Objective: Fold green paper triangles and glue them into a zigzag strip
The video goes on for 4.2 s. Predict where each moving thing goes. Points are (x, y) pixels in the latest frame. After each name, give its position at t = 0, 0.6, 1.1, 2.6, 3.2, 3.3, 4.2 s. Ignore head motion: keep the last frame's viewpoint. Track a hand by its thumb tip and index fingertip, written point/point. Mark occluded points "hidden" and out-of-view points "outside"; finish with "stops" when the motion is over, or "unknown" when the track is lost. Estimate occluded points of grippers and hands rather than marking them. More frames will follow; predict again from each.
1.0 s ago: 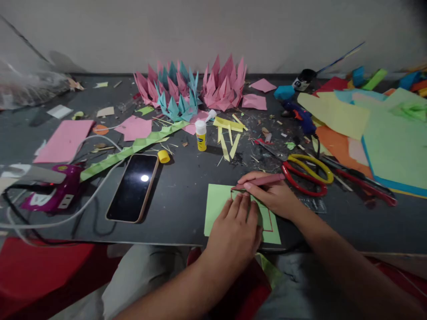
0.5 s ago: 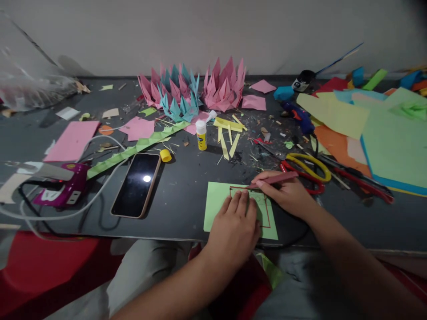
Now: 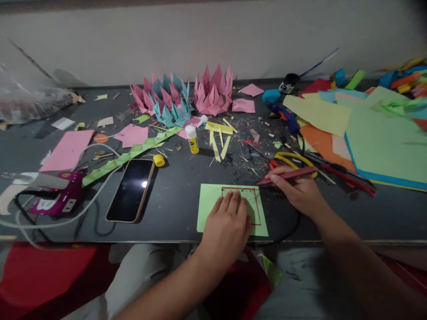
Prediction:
red marker pen: (288, 175) (240, 185) (243, 187) (163, 185) (214, 183) (216, 183) (238, 191)
small marker cap: hidden hidden hidden hidden (251, 148) (252, 162) (266, 185)
left hand: (248, 216)/(246, 199) (249, 201)/(250, 206) (248, 192)/(252, 213) (163, 203)/(176, 201) (207, 197)/(205, 201) (210, 197)/(208, 201) (228, 200)/(230, 196)
right hand: (270, 176)/(266, 182) (249, 201)/(227, 184) (313, 171)/(309, 175) (234, 146)/(233, 146) (263, 150)/(258, 146) (262, 165)/(255, 160) (272, 186)/(262, 186)

